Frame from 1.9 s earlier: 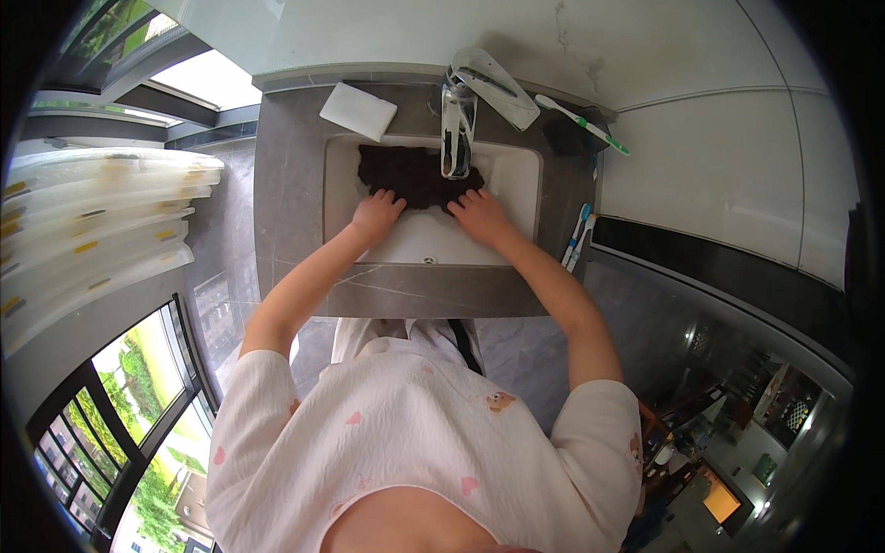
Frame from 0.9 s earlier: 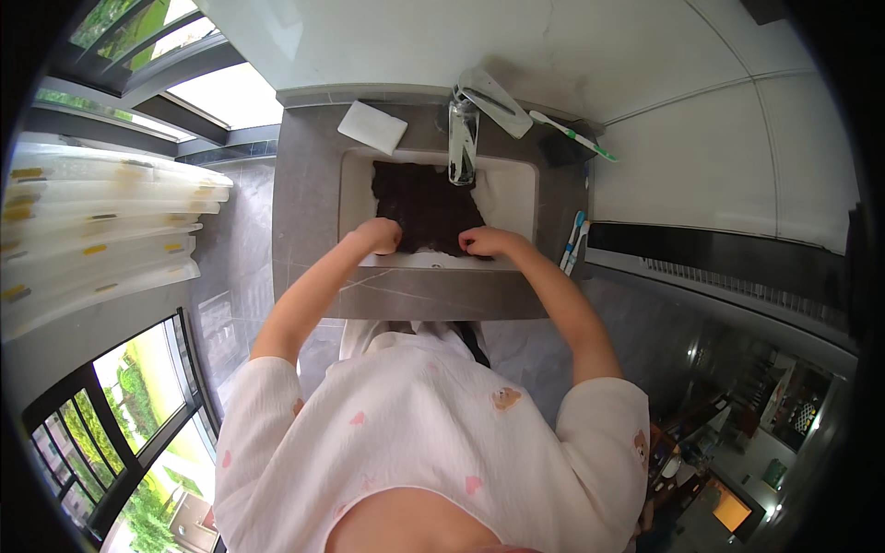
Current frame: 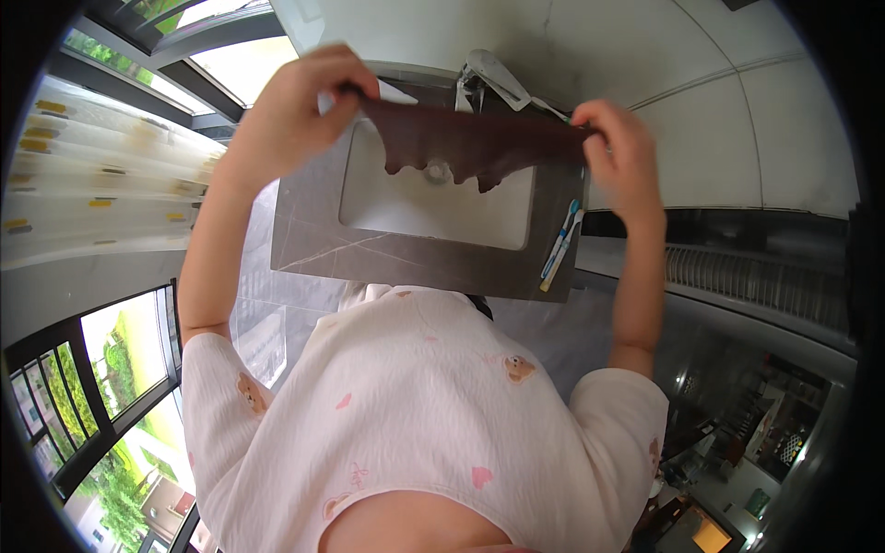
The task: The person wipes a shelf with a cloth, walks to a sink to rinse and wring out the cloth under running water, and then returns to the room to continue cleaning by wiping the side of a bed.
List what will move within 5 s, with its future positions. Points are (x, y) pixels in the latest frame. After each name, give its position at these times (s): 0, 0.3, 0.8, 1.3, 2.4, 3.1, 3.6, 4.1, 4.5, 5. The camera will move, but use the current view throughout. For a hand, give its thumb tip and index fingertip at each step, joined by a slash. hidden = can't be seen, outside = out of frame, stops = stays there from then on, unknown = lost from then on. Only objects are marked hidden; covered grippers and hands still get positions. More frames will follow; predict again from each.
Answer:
dark brown cloth: (463, 142) (433, 193) (428, 175) (427, 179) (439, 180) (431, 173) (430, 196) (453, 167) (431, 196) (435, 173)
left hand: (351, 101)/(369, 95) (390, 205)/(391, 208) (411, 203)/(413, 196) (412, 215)/(414, 209) (405, 189)/(405, 181) (406, 188)/(411, 182) (398, 243)/(396, 240) (386, 144)/(393, 137) (408, 218)/(412, 215) (413, 196)/(420, 189)
right hand: (591, 136)/(582, 127) (477, 214)/(470, 215) (457, 204)/(459, 194) (452, 217)/(455, 201) (479, 200)/(484, 206) (467, 200)/(467, 197) (455, 241)/(449, 233) (539, 167)/(537, 163) (469, 222)/(465, 217) (471, 202)/(467, 198)

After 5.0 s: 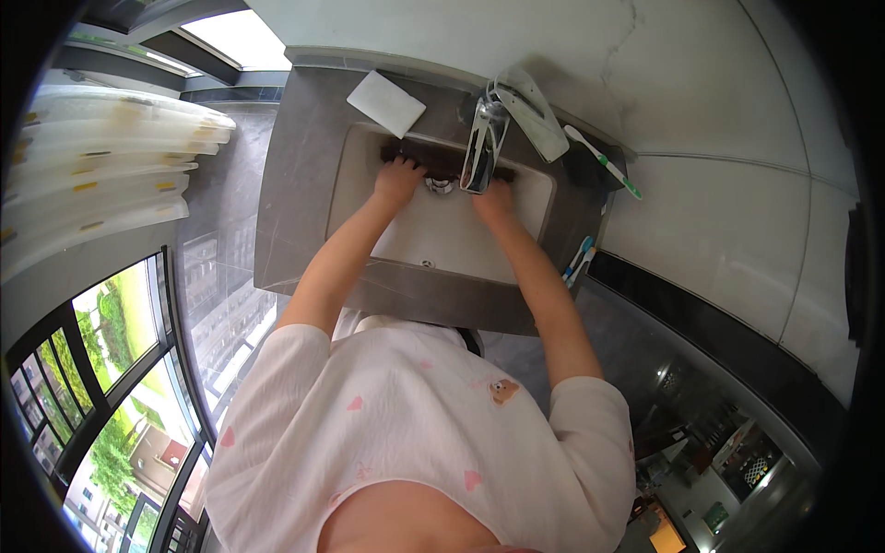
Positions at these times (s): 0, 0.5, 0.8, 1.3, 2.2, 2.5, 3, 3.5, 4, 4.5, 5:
dark brown cloth: (440, 159) (431, 174) (431, 192) (480, 186) (438, 161) (436, 162) (433, 185) (477, 188) (431, 173) (439, 172) (431, 202)
left hand: (414, 183)/(422, 174) (411, 217)/(420, 209) (379, 229)/(391, 229) (370, 158)/(397, 139) (417, 188)/(425, 172) (414, 190)/(423, 172) (385, 217)/(392, 205) (405, 140)/(412, 123) (409, 188)/(409, 176) (427, 190)/(430, 172) (414, 210)/(426, 184)
right hand: (475, 194)/(472, 188) (453, 221)/(452, 216) (468, 242)/(455, 239) (620, 209)/(595, 195) (475, 193)/(473, 188) (471, 194)/(469, 189) (469, 232)/(461, 235) (617, 184)/(594, 182) (457, 197)/(457, 189) (431, 196)/(442, 175) (442, 220)/(454, 198)

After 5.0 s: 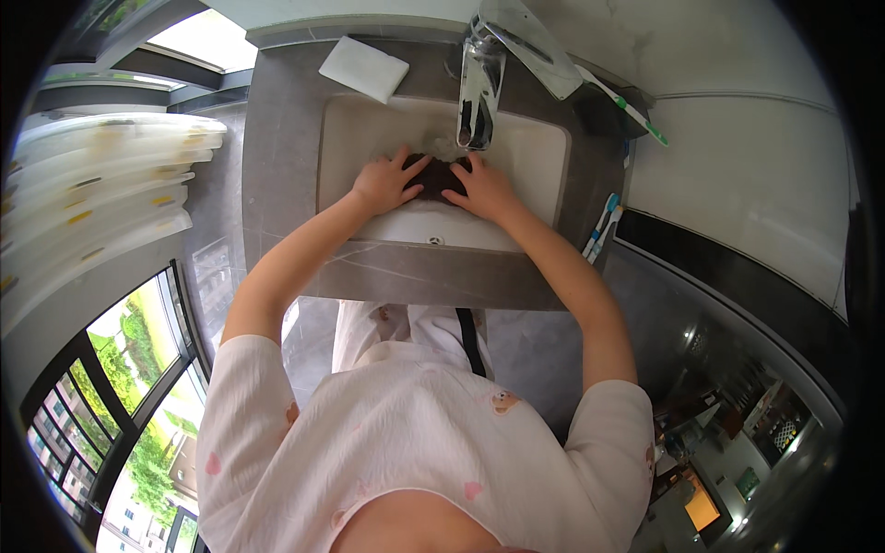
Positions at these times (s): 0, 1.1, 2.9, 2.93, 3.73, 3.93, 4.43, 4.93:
dark brown cloth: (436, 177) (434, 177) (439, 182) (439, 185) (440, 175) (435, 176) (433, 160) (433, 159)
left hand: (419, 188)/(428, 158) (419, 194)/(434, 169) (421, 200)/(432, 171) (420, 204)/(431, 174) (421, 197)/(436, 168) (429, 187)/(435, 158) (413, 177)/(426, 152) (395, 164)/(381, 163)
right hand: (450, 195)/(460, 170) (453, 187)/(451, 170) (465, 198)/(455, 170) (466, 204)/(455, 175) (461, 204)/(460, 178) (443, 194)/(449, 168) (455, 174)/(463, 156) (479, 173)/(488, 172)

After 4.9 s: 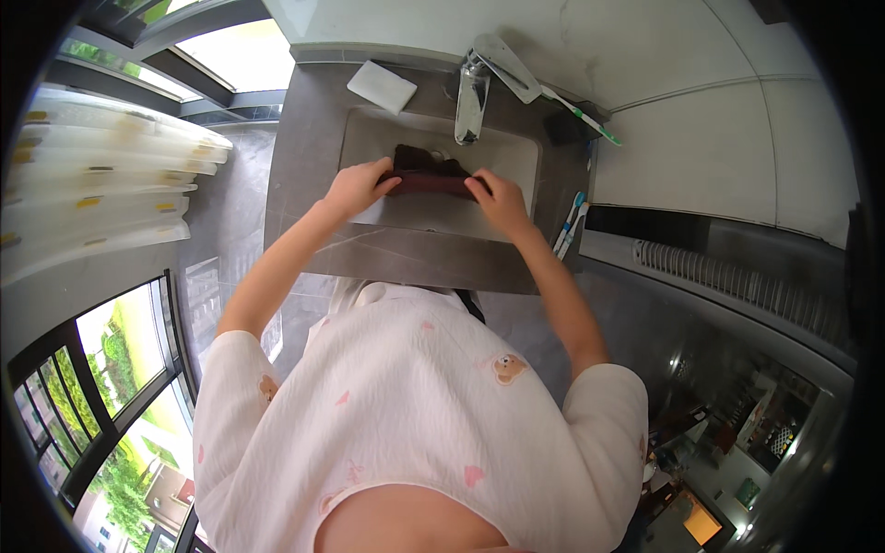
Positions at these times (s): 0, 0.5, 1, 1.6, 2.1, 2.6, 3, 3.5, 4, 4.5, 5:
dark brown cloth: (430, 174) (426, 163) (440, 141) (400, 172) (360, 205) (364, 200) (371, 198) (370, 196) (372, 193) (382, 189) (431, 186)
left hand: (397, 178)/(384, 177) (467, 121)/(464, 111) (440, 178)/(435, 156) (400, 181)/(406, 153) (351, 220)/(355, 191) (356, 213)/(359, 185) (362, 211)/(372, 185) (360, 230)/(357, 209) (370, 219)/(354, 210) (375, 199)/(371, 195) (433, 185)/(431, 170)
right hand: (469, 186)/(476, 187) (445, 139)/(449, 102) (457, 128)/(464, 116) (445, 181)/(448, 169) (435, 161)/(442, 147) (438, 160)/(447, 152) (504, 96)/(509, 114) (511, 87)/(520, 110) (509, 87)/(508, 105) (403, 192)/(401, 185) (451, 177)/(448, 173)

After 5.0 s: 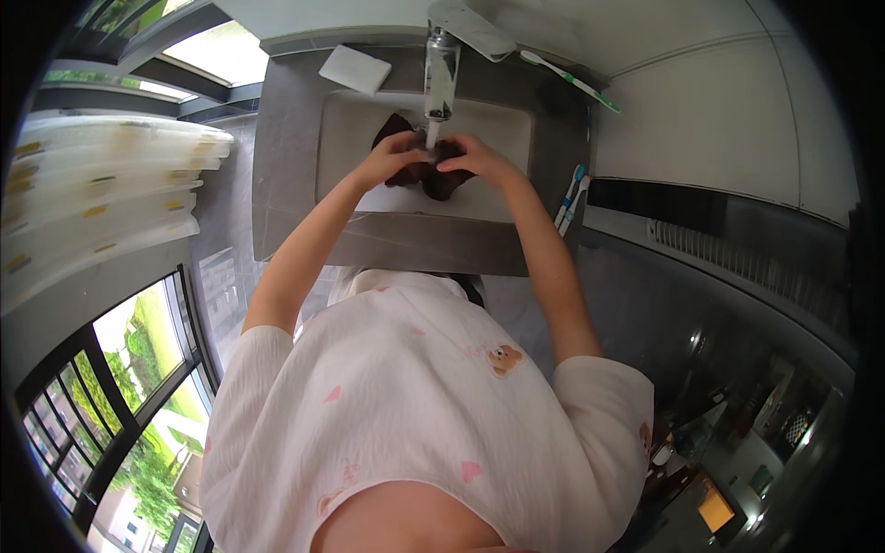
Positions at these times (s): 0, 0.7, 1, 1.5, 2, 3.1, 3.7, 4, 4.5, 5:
dark brown cloth: (423, 163) (411, 150) (400, 148) (413, 143) (409, 150) (438, 164) (464, 166) (429, 154) (416, 156) (419, 148)
left hand: (426, 162)/(423, 147) (423, 156)/(420, 153) (424, 149)/(432, 152) (433, 155)/(436, 157) (383, 124)/(394, 130) (427, 192)/(428, 171) (434, 166)/(438, 174) (428, 137)/(446, 142) (413, 135)/(428, 143) (414, 122)/(433, 133)
right hand: (442, 153)/(440, 149) (432, 144)/(423, 146) (425, 126)/(418, 136) (448, 129)/(439, 131) (434, 152)/(435, 161) (440, 153)/(437, 166) (512, 118)/(502, 132) (433, 136)/(435, 138) (423, 132)/(418, 139) (427, 123)/(426, 128)

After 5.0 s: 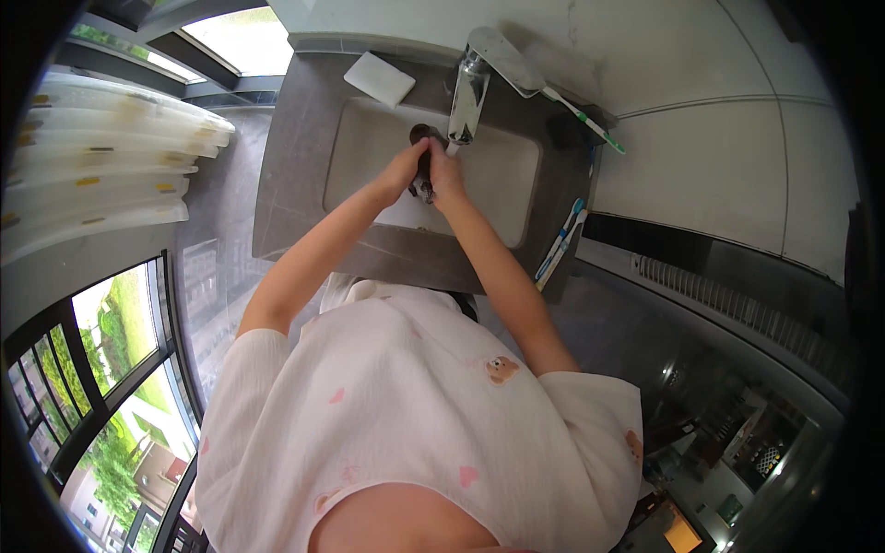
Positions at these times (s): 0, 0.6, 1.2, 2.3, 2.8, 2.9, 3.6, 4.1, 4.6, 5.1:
dark brown cloth: (423, 163) (448, 183) (461, 167) (468, 169) (435, 175) (433, 167) (452, 171) (438, 175) (416, 168) (441, 171)
left hand: (424, 137)/(439, 151) (421, 181)/(429, 162) (450, 169)/(457, 148) (432, 153)/(445, 172) (441, 148)/(453, 170) (447, 165)/(450, 188) (418, 178)/(416, 178) (438, 151)/(456, 163) (422, 138)/(435, 154) (433, 153)/(445, 169)
right hand: (434, 139)/(431, 144) (447, 186)/(442, 185) (468, 169)/(474, 147) (516, 153)/(519, 146) (447, 144)/(440, 152) (452, 137)/(443, 143) (502, 130)/(490, 130) (462, 146)/(447, 151) (436, 138)/(434, 143) (486, 130)/(467, 137)

